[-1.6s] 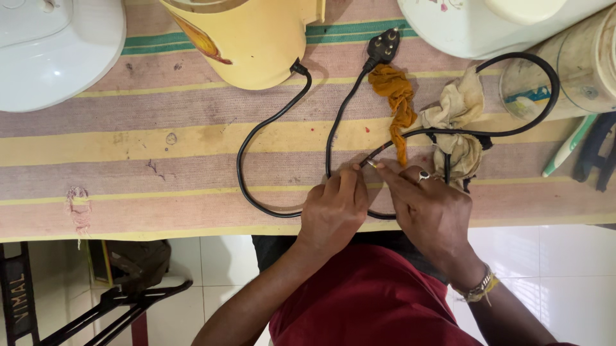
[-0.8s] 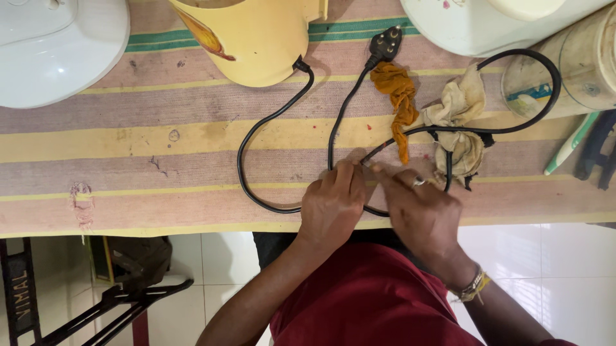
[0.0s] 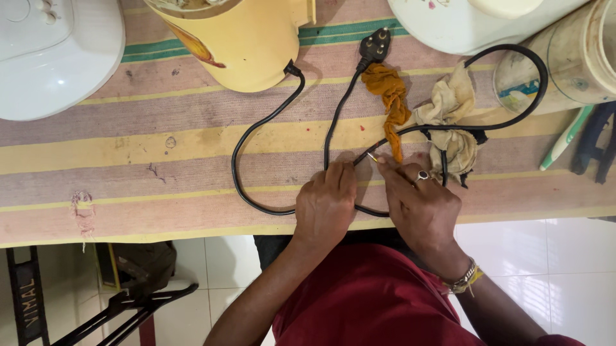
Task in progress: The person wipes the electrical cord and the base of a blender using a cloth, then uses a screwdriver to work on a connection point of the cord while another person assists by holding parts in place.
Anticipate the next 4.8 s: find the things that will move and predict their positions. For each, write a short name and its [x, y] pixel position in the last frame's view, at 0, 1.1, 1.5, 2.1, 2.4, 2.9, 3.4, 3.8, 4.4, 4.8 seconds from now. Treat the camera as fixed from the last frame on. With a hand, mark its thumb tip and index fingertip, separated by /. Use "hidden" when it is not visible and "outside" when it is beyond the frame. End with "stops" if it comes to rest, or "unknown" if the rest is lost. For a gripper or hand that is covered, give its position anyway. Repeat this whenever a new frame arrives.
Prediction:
black power cord with plug: [364, 155] [362, 158] [373, 162] [377, 168] [373, 165] stops
yellow tester screwdriver: [376, 160] [382, 159] [439, 160] [414, 157] [409, 183] [379, 170] [379, 170] [371, 173] stops
left hand: [344, 179]/[346, 165] [353, 176]/[349, 170] [358, 175]/[372, 184] [351, 186]/[355, 168] [345, 183]/[346, 171] [348, 178]/[350, 164] [351, 181]/[355, 172] [352, 186]/[355, 175] [351, 184]/[356, 173] [353, 180]/[356, 174]
right hand: [386, 178]/[377, 166] [390, 175]/[382, 161] [408, 156]/[417, 137] [409, 154]/[410, 147] [412, 193]/[414, 175] [392, 189]/[386, 171] [395, 189]/[387, 171] [387, 191]/[376, 176] stops

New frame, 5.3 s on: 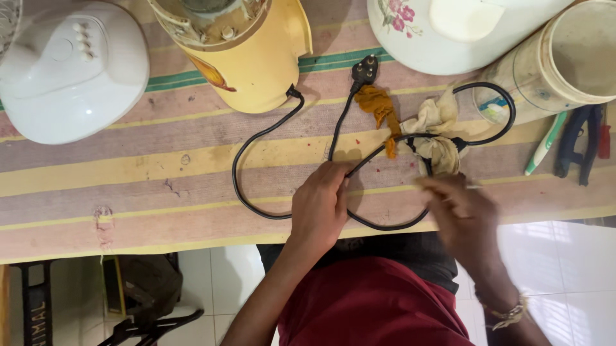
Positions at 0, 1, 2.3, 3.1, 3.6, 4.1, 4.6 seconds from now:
black power cord with plug: [358, 167] [363, 117] outside outside [389, 23] [329, 80] [328, 163]
yellow tester screwdriver: [385, 196] [531, 264] stops
dirty beige rag: [435, 131] [518, 136] [429, 148] [309, 187] [262, 222] [222, 251] [493, 138]
left hand: [342, 182]/[349, 167] [352, 130]/[351, 101] [303, 25]/[298, 38] outside/[246, 17] outside/[282, 14] [304, 109]/[302, 96] [298, 209]/[306, 175]
right hand: [426, 195]/[423, 182] [537, 134]/[544, 119] [423, 155]/[432, 134] [322, 173]/[304, 153] [239, 174]/[238, 169] [268, 232]/[247, 229] [496, 152]/[497, 120]

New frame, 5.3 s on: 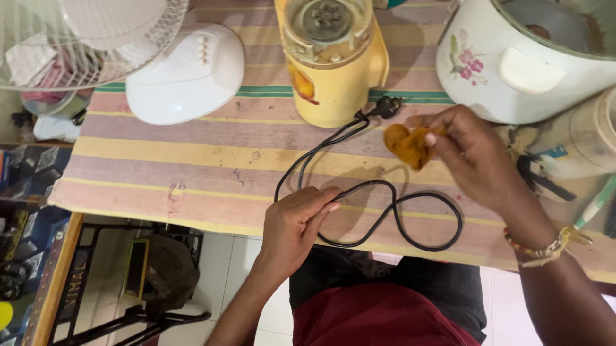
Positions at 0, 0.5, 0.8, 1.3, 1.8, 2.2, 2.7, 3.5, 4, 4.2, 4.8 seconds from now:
black power cord with plug: [348, 191] [313, 154] [357, 248] [368, 243] [368, 242] [356, 201] [352, 242] [360, 221] [357, 204] [356, 205] [345, 235]
orange cloth: [410, 144] [336, 196] [362, 204] [367, 185] [375, 209] [434, 192] [357, 193] [426, 217] [455, 178] [541, 163] [339, 205]
left hand: [336, 204]/[337, 191] [336, 206]/[327, 203] [338, 208]/[336, 204] [353, 194]/[353, 189] [356, 209]/[345, 210] [333, 213]/[331, 209] [345, 203]/[339, 211] [342, 231]/[335, 232] [337, 213]/[332, 220] [335, 212]/[329, 225] [334, 210]/[327, 220]
right hand: [422, 142]/[424, 137] [347, 205]/[322, 171] [364, 203]/[338, 179] [380, 201]/[366, 161] [390, 205]/[390, 202] [441, 189]/[434, 187] [352, 213]/[352, 172] [414, 220]/[413, 216] [474, 151]/[460, 148] [586, 131]/[569, 125] [358, 214]/[345, 189]

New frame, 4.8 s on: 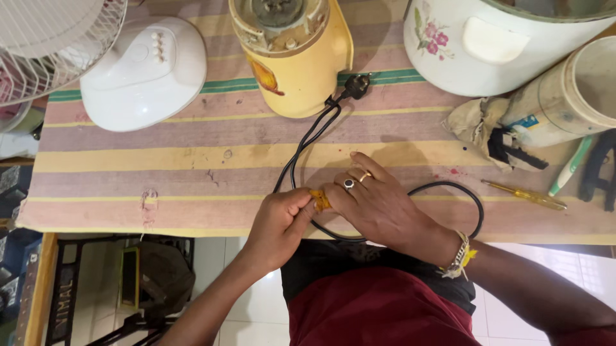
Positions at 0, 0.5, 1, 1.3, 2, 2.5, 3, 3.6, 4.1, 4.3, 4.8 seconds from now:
black power cord with plug: [329, 231] [331, 192] [342, 164] [276, 182] [276, 118] [268, 140] [223, 137] [218, 135] [226, 171] [228, 175] [226, 181]
orange cloth: [321, 200] [434, 161] [500, 227] [415, 248] [484, 94] [305, 110] [400, 126] [371, 150] [390, 140] [373, 152] [367, 133]
left hand: [316, 205]/[310, 215] [251, 220]/[249, 213] [265, 263]/[243, 169] [428, 312]/[436, 213] [129, 235]/[125, 183] [298, 154]/[262, 53] [74, 157]/[75, 150] [358, 143]/[353, 118] [328, 162]/[340, 163] [336, 163]/[342, 160] [338, 161]/[338, 160]
right hand: [342, 207]/[325, 182] [447, 156]/[444, 161] [520, 187]/[495, 155] [444, 256]/[455, 203] [480, 101]/[463, 106] [325, 131]/[349, 109] [410, 134]/[400, 115] [379, 157]/[367, 132] [408, 137]/[403, 115] [390, 153]/[373, 132] [373, 129]/[367, 123]

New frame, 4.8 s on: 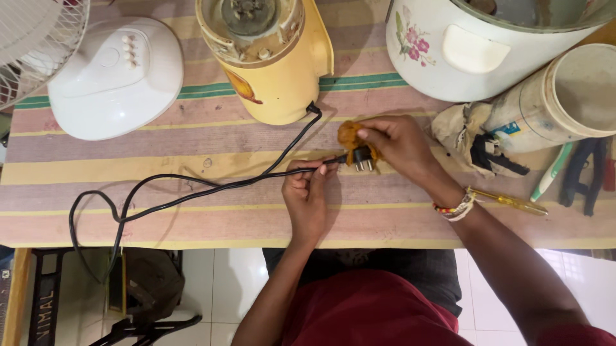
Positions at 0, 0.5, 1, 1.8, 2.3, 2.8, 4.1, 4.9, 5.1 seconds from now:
black power cord with plug: [207, 190] [207, 194] [245, 216] [274, 258] [266, 255] stops
orange cloth: [353, 137] [347, 159] [378, 158] [375, 154] [394, 154] [380, 173] [343, 162] [369, 156] [361, 166]
left hand: [325, 167]/[324, 165] [332, 170]/[325, 166] [334, 167]/[325, 170] [355, 169]/[358, 155] [349, 162]/[350, 150] [344, 158]/[348, 152] [330, 152]/[345, 176] [346, 162]/[353, 157] [350, 163]/[355, 160]
right hand: [359, 133]/[353, 126] [376, 169]/[355, 158] [407, 160]/[390, 148] [387, 166]/[374, 153] [396, 154]/[389, 126] [378, 189]/[378, 180] [362, 180]/[354, 154] [386, 164]/[379, 145] [381, 175]/[368, 165]

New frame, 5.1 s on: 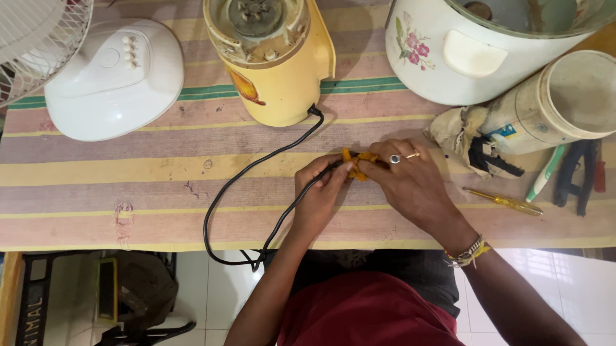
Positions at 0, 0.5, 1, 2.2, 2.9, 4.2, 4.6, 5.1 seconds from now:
black power cord with plug: [262, 250] [257, 253] [261, 251] [244, 216] [246, 214] [240, 252] [241, 257] [281, 217]
orange cloth: [358, 165] [354, 176] [379, 165] [392, 140] [405, 127] [339, 177] [330, 205] [480, 109]
left hand: [346, 163]/[351, 159] [348, 181]/[353, 171] [368, 216]/[349, 197] [335, 213]/[341, 198] [331, 214]/[341, 197] [316, 218]/[315, 212] [320, 217]/[318, 214] [148, 303]/[146, 298]
right hand: [378, 174]/[364, 164] [371, 180]/[354, 155] [384, 177]/[370, 153] [409, 156]/[397, 132] [409, 122]/[398, 111] [358, 189]/[334, 182] [343, 200]/[325, 196] [473, 113]/[459, 112]

